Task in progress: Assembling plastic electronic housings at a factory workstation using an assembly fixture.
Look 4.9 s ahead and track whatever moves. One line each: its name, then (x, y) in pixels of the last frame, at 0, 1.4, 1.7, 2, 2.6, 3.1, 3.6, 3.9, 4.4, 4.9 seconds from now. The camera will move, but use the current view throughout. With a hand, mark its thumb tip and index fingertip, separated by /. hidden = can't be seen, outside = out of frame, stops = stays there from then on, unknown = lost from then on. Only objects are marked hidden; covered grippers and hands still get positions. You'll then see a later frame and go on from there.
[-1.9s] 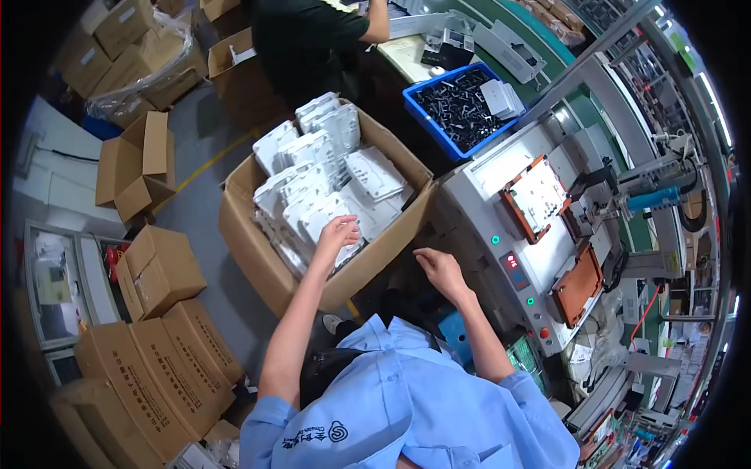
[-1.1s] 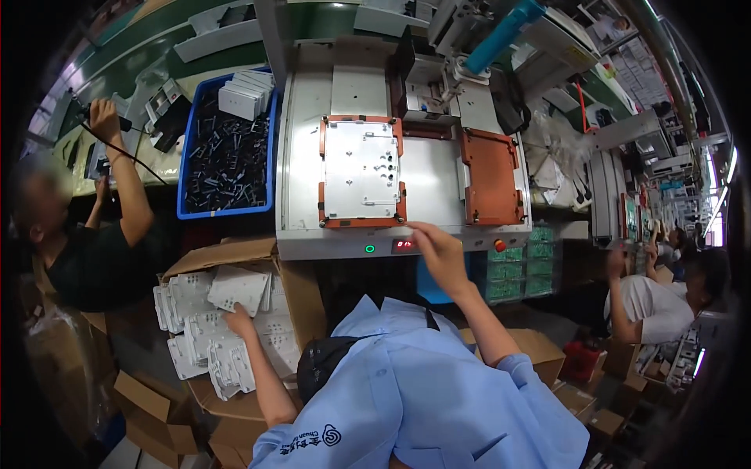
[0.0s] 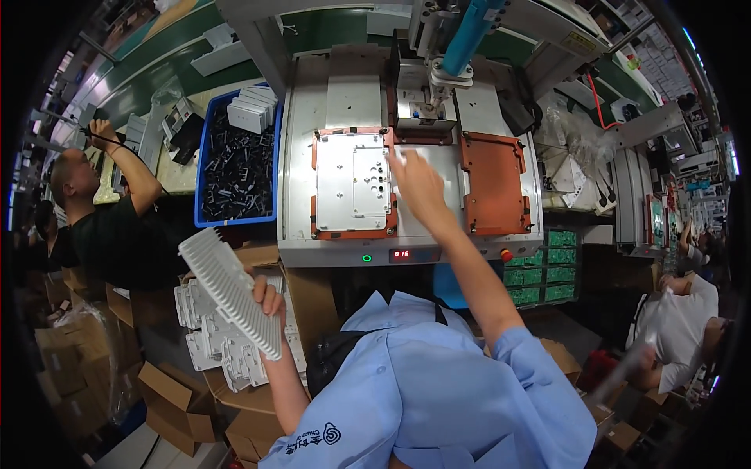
white ribbed housing: (352, 182) (593, 202) (578, 182) stops
white ribbed housing: (231, 291) (276, 181) (282, 197) (196, 278) (221, 301) (215, 288) (216, 260) (224, 246) (219, 227) (218, 241)
small black plastic insert: hidden hidden hidden hidden hidden (234, 191) (217, 223) (237, 215) (237, 203) (240, 218)
left hand: (228, 295)/(249, 265) (256, 215)/(261, 197) (259, 222)/(260, 209) (214, 256)/(222, 241) (219, 281)/(224, 263) (211, 264)/(218, 240) (212, 232)/(222, 201) (224, 230)/(237, 208) (225, 245)/(222, 234) (231, 256)/(226, 248)
right hand: (386, 163)/(403, 161) (599, 219)/(596, 218) (584, 192)/(579, 196) (586, 167)/(584, 158) (252, 184)/(250, 181) (236, 194)/(236, 188) (227, 224)/(222, 217) (235, 215)/(236, 214) (237, 186)/(240, 179) (259, 123)/(246, 107)

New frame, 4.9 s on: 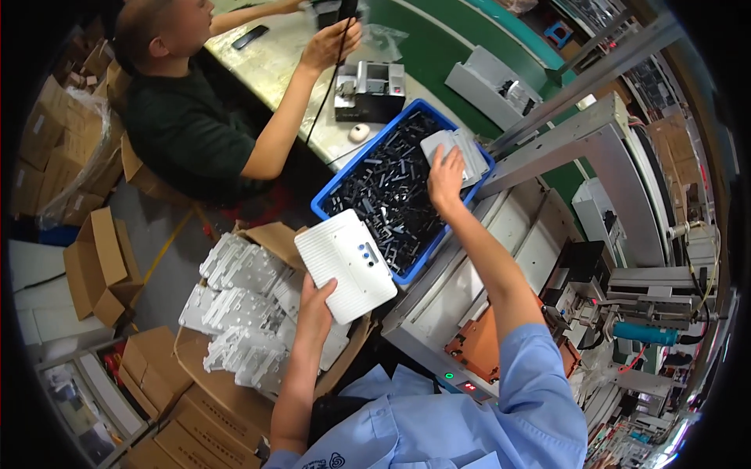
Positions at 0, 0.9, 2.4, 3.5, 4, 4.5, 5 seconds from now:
white ribbed housing: (345, 266) (485, 290) (542, 370) (549, 378) stops
white cover plate: (442, 154) (527, 310) hidden hidden hidden hidden hidden
left hand: (334, 279)/(326, 259) (452, 328)/(458, 301) (516, 393)/(541, 375) (519, 389)/(546, 380) (512, 396)/(513, 387) (514, 397)/(523, 387) (511, 397)/(514, 391)
right hand: (437, 167)/(443, 144) (498, 313)/(513, 296) (561, 374)/(562, 367) (532, 410)/(536, 406) stops

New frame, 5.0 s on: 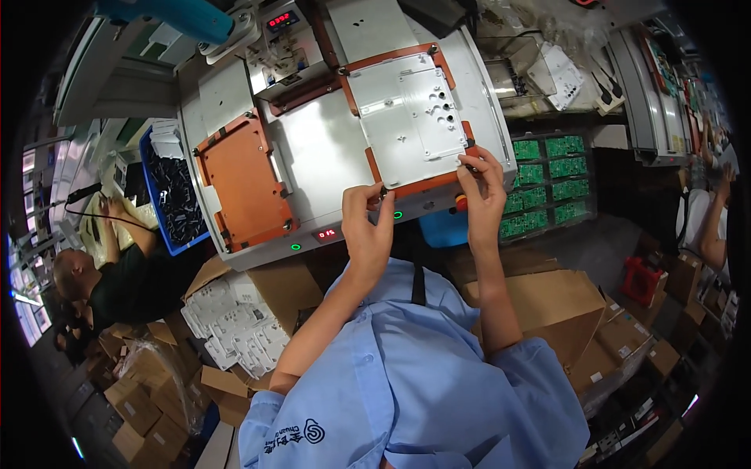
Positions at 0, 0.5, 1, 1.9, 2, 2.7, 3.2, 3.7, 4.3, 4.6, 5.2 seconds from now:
white ribbed housing: hidden hidden hidden (262, 282) (263, 281) (226, 316) (186, 294) (171, 286) (202, 313) (188, 288) (213, 285)
small black plastic insert: hidden hidden hidden hidden hidden hidden (192, 303) (183, 310) (176, 287) (173, 277) (209, 269)
white cover plate: hidden hidden hidden hidden hidden (150, 179) (150, 179) (150, 179) (150, 179) (150, 179) (164, 152)
left hand: (392, 195)/(384, 187) (366, 222)/(356, 196) (250, 267)/(249, 255) (268, 286)/(257, 295) (265, 285)/(258, 293) (224, 336)/(221, 326) (206, 313)/(191, 299) (198, 308)/(181, 294) (198, 313)/(178, 292) (185, 319)/(184, 302) (201, 299)/(203, 290)
right hand: (463, 170)/(462, 160) (469, 188)/(474, 175) (415, 210)/(420, 212) (274, 304)/(276, 298) (268, 302)/(270, 297) (221, 199)/(221, 198) (194, 304)/(193, 295) (189, 313)/(185, 305) (191, 299)/(176, 288) (170, 272)/(178, 260) (175, 147)/(175, 134)

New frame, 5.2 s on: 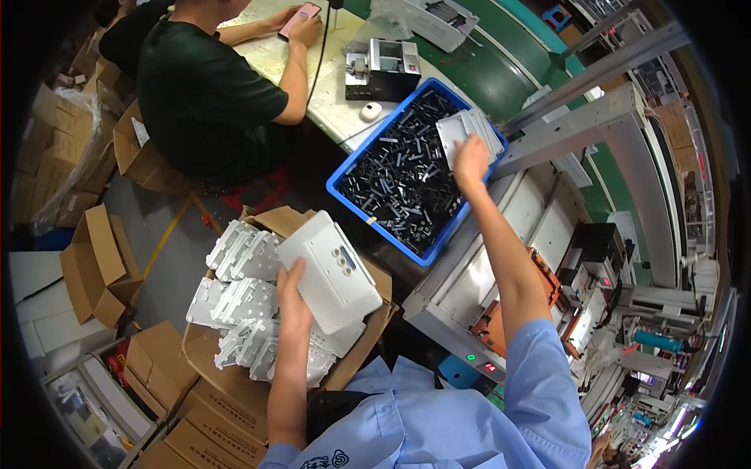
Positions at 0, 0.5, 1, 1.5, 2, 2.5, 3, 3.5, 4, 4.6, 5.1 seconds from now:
white ribbed housing: (329, 271) (342, 284) (407, 288) (492, 328) (524, 343) (520, 349) (540, 356) (545, 342) (521, 305) stops
small black plastic insert: (349, 258) (368, 269) hidden hidden hidden hidden hidden hidden hidden hidden hidden
white cover plate: (453, 140) (445, 139) (450, 266) (545, 312) (545, 340) (550, 353) hidden hidden hidden hidden hidden
left hand: (298, 263)/(295, 249) (313, 266)/(314, 253) (378, 259)/(369, 238) (460, 291)/(452, 268) (509, 318)/(501, 289) (511, 318)/(503, 295) (510, 365)/(517, 347) (498, 346)/(529, 356) (502, 319)/(512, 294) (495, 324)/(504, 285) (499, 322)/(508, 287)
right hand: (448, 144)/(460, 140) (452, 139)/(461, 140) (431, 273)/(444, 267) (502, 310)/(512, 282) (521, 328)/(542, 304) (511, 333)/(530, 311) (519, 347)/(533, 324) (553, 342)/(554, 322) (526, 308)/(523, 312) (547, 284)/(548, 271) (525, 320)/(532, 315)

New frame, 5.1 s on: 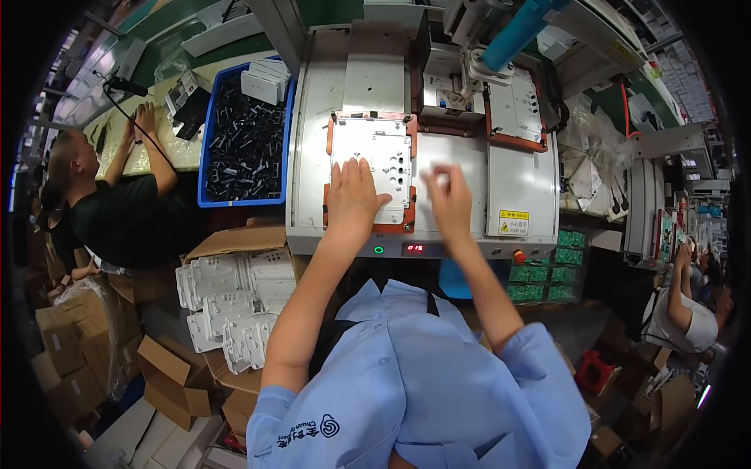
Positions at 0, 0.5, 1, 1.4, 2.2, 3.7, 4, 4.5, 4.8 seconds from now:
white ribbed housing: (370, 170) (373, 97) stops
white ribbed housing: hidden hidden hidden hidden (268, 338) (227, 316) (237, 304) (240, 274) (266, 240)
small black plastic insert: hidden hidden hidden hidden hidden (200, 291) (208, 283) (250, 242) (281, 227)
left hand: (390, 197)/(363, 159) (361, 192)/(349, 166) (268, 301)/(263, 293) (279, 313)/(273, 309) (272, 333)/(268, 331) (252, 292)/(253, 269) (292, 265)/(265, 258) (253, 271)/(272, 254) (255, 265)/(262, 249)
right hand: (422, 176)/(432, 165) (407, 229)/(407, 218) (394, 258)/(404, 263) (379, 260)/(391, 264) (258, 180)/(262, 175) (222, 287)/(197, 284) (234, 280)/(209, 276) (251, 257)/(247, 241) (296, 241)/(298, 218)

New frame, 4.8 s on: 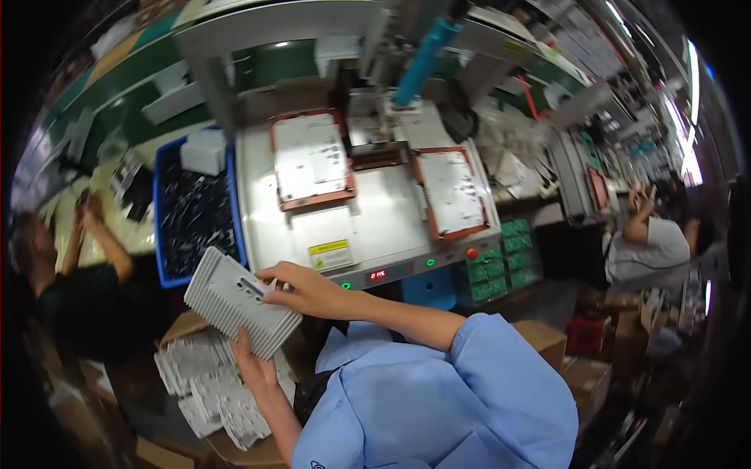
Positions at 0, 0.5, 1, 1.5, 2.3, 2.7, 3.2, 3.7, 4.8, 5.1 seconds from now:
white ribbed housing: (452, 191) (452, 191) (452, 191) (442, 192) (520, 180) (511, 172) hidden hidden hidden hidden
white ribbed housing: (242, 303) (273, 271) (318, 281) (358, 246) (371, 247) (271, 303) (218, 326) (209, 336) (246, 250) (395, 212)
small black plastic insert: (252, 287) hidden hidden hidden (392, 259) (286, 286) (220, 296) (209, 308) hidden hidden
white cover plate: (198, 156) (198, 156) (198, 156) (198, 156) (198, 156) (198, 156) (198, 156) (206, 150) (258, 224) hidden
left hand: (236, 331)/(238, 316) (256, 301)/(267, 281) (308, 298)/(302, 280) (352, 259)/(343, 243) (371, 257)/(349, 245) (267, 324)/(266, 310) (224, 344)/(208, 336) (216, 350)/(205, 344) (267, 274)/(239, 262) (389, 263)/(375, 240)
right hand: (273, 294)/(268, 273) (482, 222)/(484, 214) (454, 154)/(457, 153) (446, 198)/(463, 189) (535, 191)/(538, 197) (529, 169)/(530, 169) (236, 192)/(230, 182) (222, 152)/(206, 134) (283, 260)/(264, 210) (421, 204)/(421, 189)

